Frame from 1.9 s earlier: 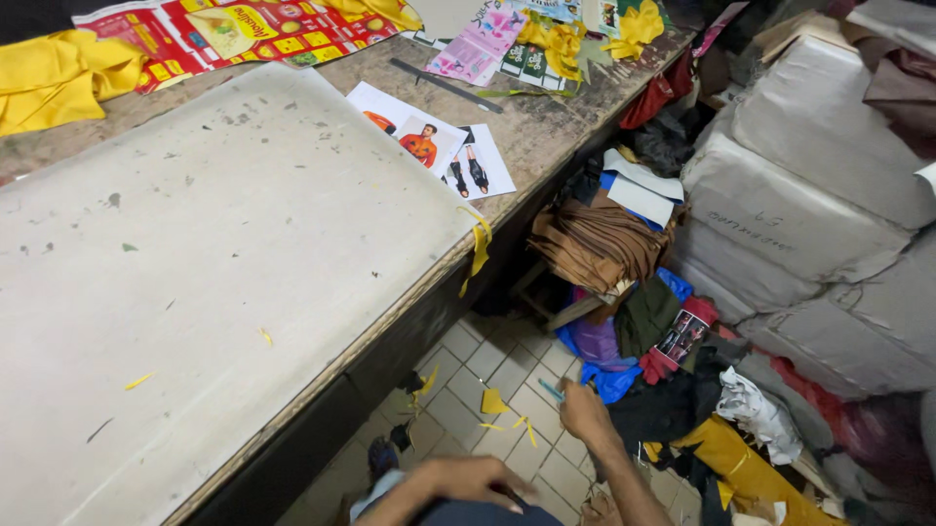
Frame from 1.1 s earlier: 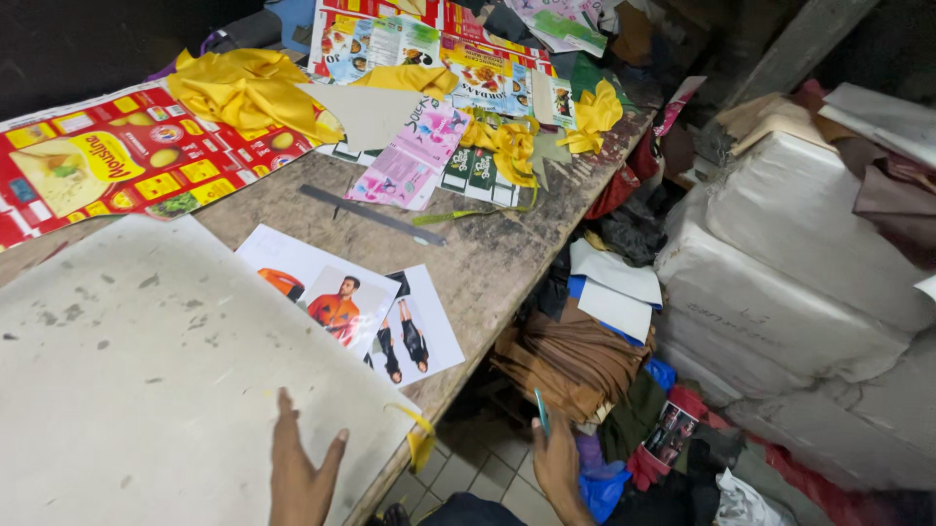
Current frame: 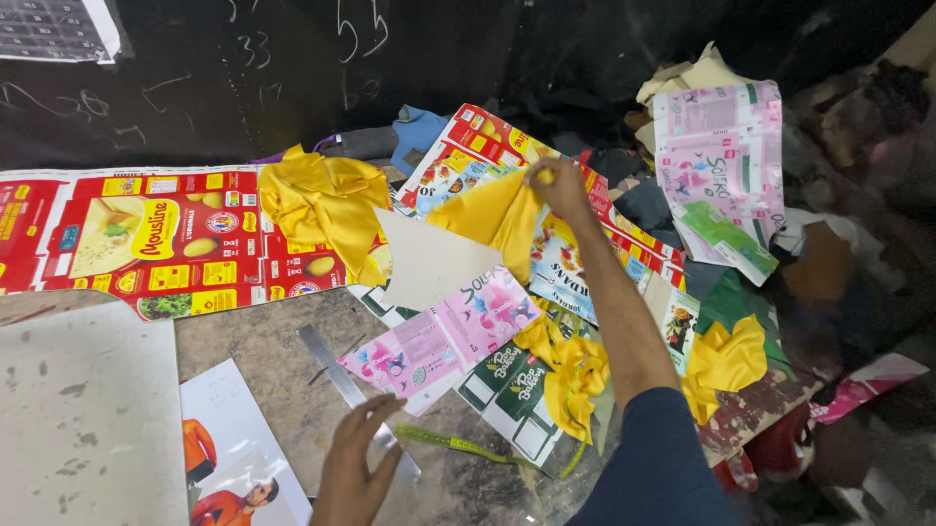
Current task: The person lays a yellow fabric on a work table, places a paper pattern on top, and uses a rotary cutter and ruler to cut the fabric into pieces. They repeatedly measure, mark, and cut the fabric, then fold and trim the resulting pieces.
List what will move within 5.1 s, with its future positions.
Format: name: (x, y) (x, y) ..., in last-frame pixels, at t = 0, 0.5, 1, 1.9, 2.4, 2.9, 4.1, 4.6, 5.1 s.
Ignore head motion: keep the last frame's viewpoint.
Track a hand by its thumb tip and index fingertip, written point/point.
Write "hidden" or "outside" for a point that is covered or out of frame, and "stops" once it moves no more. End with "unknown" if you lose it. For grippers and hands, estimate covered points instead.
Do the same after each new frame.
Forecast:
folded yellow fabric panel: (494, 213) (443, 272) outside outside outside outside outside outside outside
left hand: (398, 445)/(399, 399) (387, 271)/(354, 200) outside outside outside outside outside outside outside
right hand: (526, 188)/(529, 177) (378, 243)/(359, 225) outside outside outside outside outside outside outside

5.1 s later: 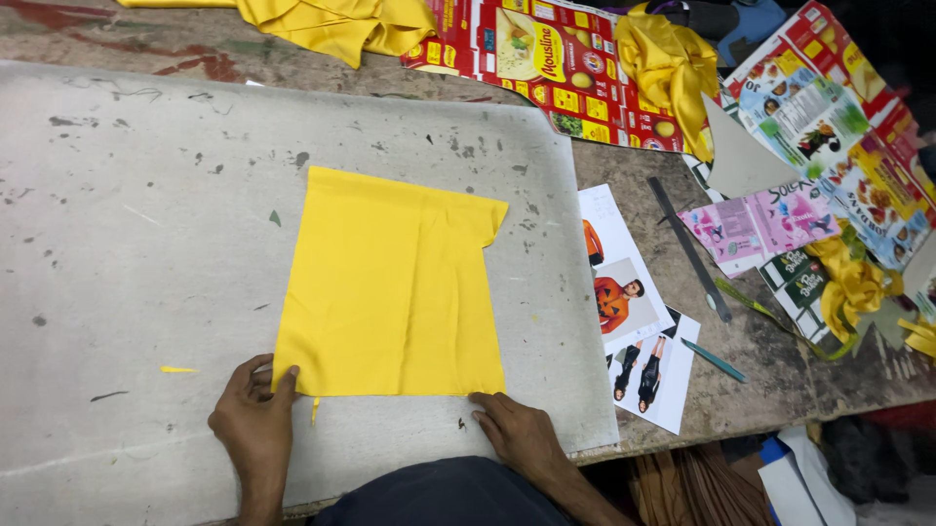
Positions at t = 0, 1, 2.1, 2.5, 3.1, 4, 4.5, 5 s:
teal-handled cutter: (712, 359) (712, 359) (712, 359) (712, 359) (712, 359) (712, 359) (705, 341) (509, 263)
steel ruler: (689, 248) (706, 264) (464, 284) (461, 279) (460, 282) (465, 283) stops
left hand: (291, 371)/(272, 358) (388, 448)/(376, 421) (454, 244)/(466, 221) (460, 251)/(467, 226) (459, 251)/(463, 226) (449, 304)/(469, 221) stops
right hand: (476, 416)/(475, 398) (712, 300)/(723, 293) (454, 360)/(469, 334) (446, 365)/(468, 338) (442, 374)/(465, 344) (513, 382)/(528, 352) (716, 356)/(716, 345) (511, 277)/(523, 244)

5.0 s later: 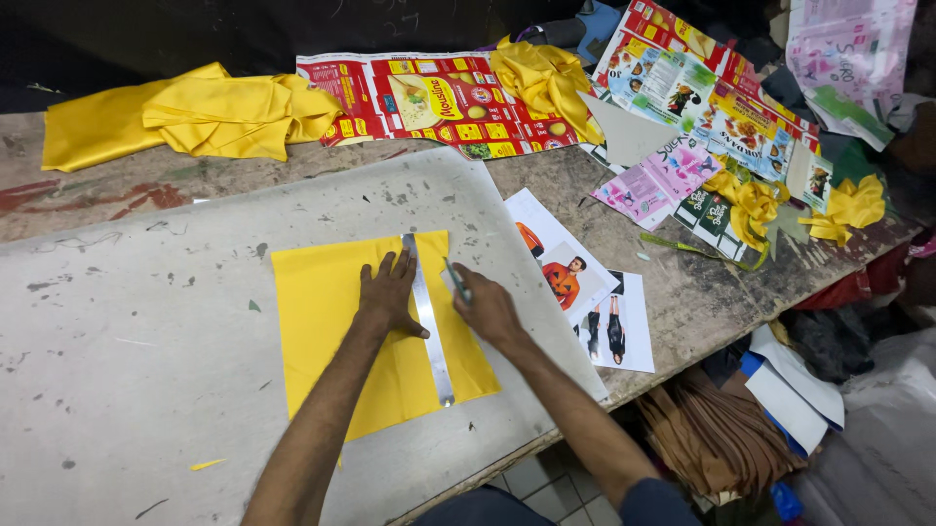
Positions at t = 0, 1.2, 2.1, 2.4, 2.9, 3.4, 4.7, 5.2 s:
teal-handled cutter: (458, 282) (478, 432) (470, 308) (433, 292) (425, 302) (474, 287) (447, 298) (448, 300)
steel ruler: (429, 319) (430, 318) (427, 315) (426, 306) (432, 315) (467, 330) (377, 328) (350, 340)
left hand: (421, 341)/(411, 257) (424, 341)/(408, 253) (436, 354)/(414, 344) (448, 355)/(430, 353) (426, 362)/(413, 351) (383, 393)/(360, 373) (317, 345)/(312, 332) (273, 372)/(263, 350)
right hand: (464, 293)/(464, 262) (472, 444)/(473, 414) (472, 319)/(461, 302) (445, 292)/(418, 288) (438, 287)/(419, 294) (488, 288)/(471, 281) (443, 315)/(447, 301) (437, 316)/(440, 295)

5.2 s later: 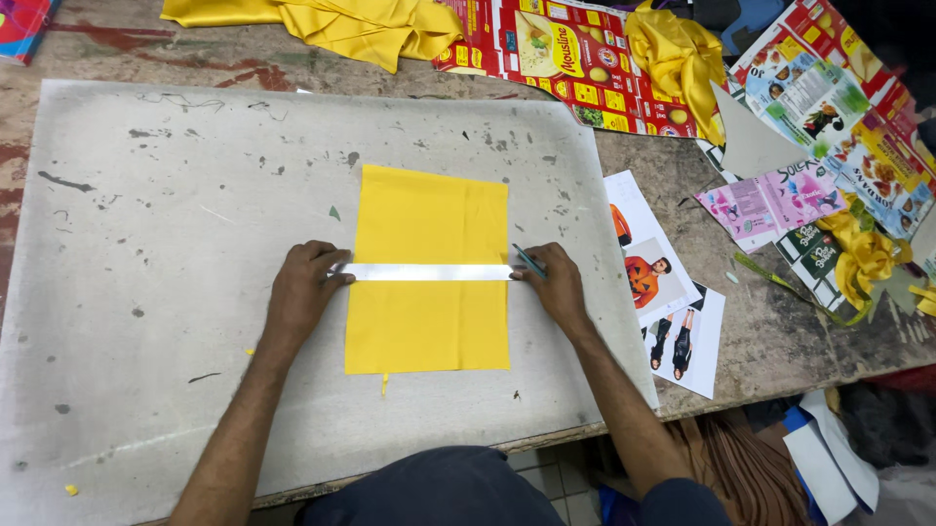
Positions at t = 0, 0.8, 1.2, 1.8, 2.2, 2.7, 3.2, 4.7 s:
steel ruler: (427, 272) (433, 261) (430, 264) (428, 269) (419, 276) (441, 278) (469, 278) (457, 274)
left hand: (350, 280)/(345, 255) (340, 274)/(346, 264) (337, 272)/(345, 261) (338, 273)/(346, 262) (355, 293)/(354, 259) (361, 294)/(356, 263) (360, 295)/(354, 267) (369, 247)/(371, 217)
right hand: (514, 274)/(523, 255) (524, 279)/(528, 265) (522, 278)/(526, 265) (522, 280)/(527, 263) (467, 293)/(445, 271) (389, 284)/(368, 268) (418, 292)/(403, 274) (408, 252)/(390, 234)

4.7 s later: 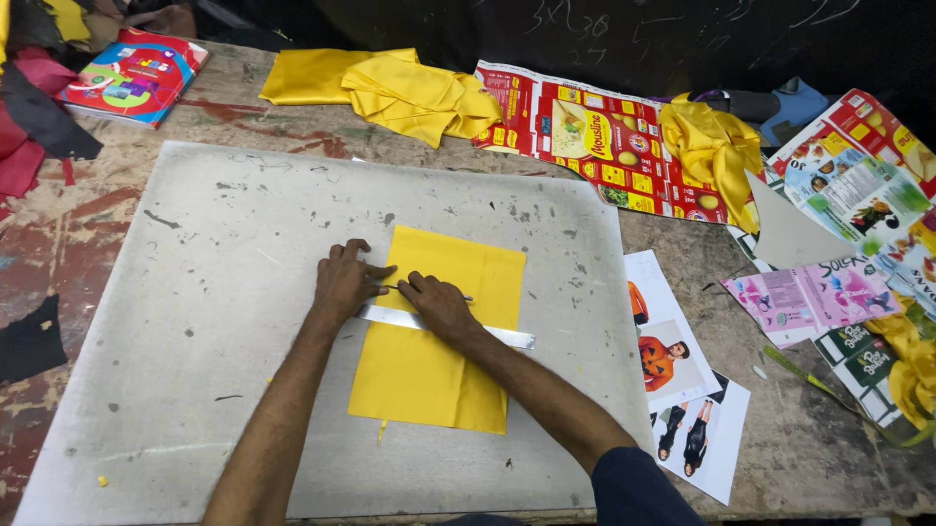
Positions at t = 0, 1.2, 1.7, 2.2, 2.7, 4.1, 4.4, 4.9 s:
teal-handled cutter: hidden (449, 260) (573, 293) (510, 251) (500, 275) (491, 274) (460, 324) (516, 354)
folded yellow fabric panel: (439, 332) (439, 332) (439, 332) (440, 334) (432, 343) (434, 362) (437, 388) (441, 386)
left hand: (385, 295)/(391, 269) (391, 267)/(392, 242) (390, 268)/(391, 243) (395, 248)/(384, 220) (404, 268)/(396, 250) (408, 291)/(415, 267) (450, 346)/(458, 321) (392, 380)/(353, 361)
right hand: (420, 304)/(406, 286) (410, 262)/(396, 249) (587, 307)/(571, 290) (505, 267)/(513, 249) (492, 293)/(502, 267) (508, 279)/(496, 270) (498, 319)/(477, 309) (506, 373)/(513, 344)

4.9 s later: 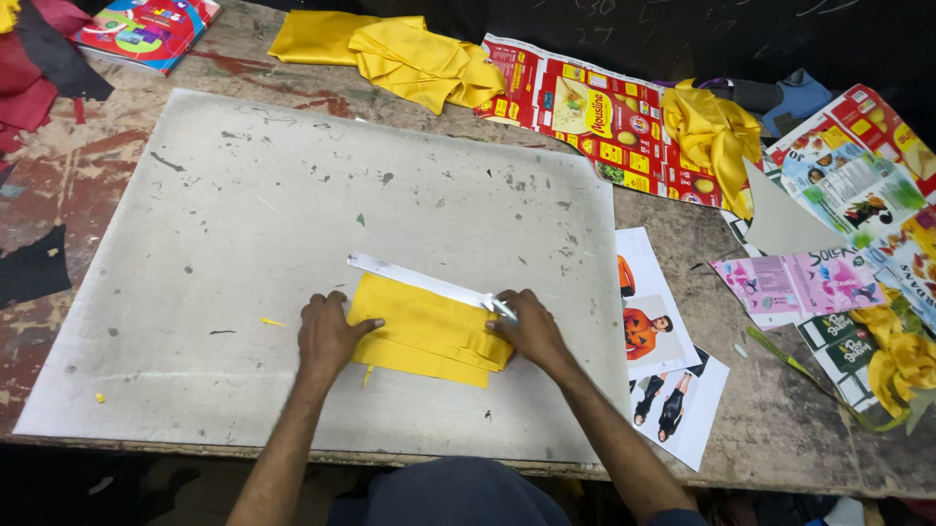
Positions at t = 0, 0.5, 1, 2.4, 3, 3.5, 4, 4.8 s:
teal-handled cutter: (503, 308) (538, 289) (581, 280) (609, 298) (757, 392) (753, 389) (750, 387) (440, 260)
steel ruler: (426, 283) (458, 276) (499, 261) (524, 265) (728, 327) (737, 329) (746, 331) (717, 319)
folded yellow fabric panel: (427, 330) (435, 333) (452, 317) hidden hidden hidden hidden hidden
irregular yellow satin remnant: (712, 137) (712, 137) (712, 137) (712, 137) (711, 128) (713, 108) (582, 182) (262, 364)
left hand: (382, 324)/(346, 305) (389, 322)/(362, 316) (436, 285)/(431, 275) (544, 138)/(548, 113) (681, 147)/(664, 131) (700, 79)/(699, 82) unknown
right hand: (492, 325)/(501, 300) (527, 300)/(541, 288) (563, 281)/(581, 276) (596, 296)/(599, 297) (764, 394)/(779, 379) unknown

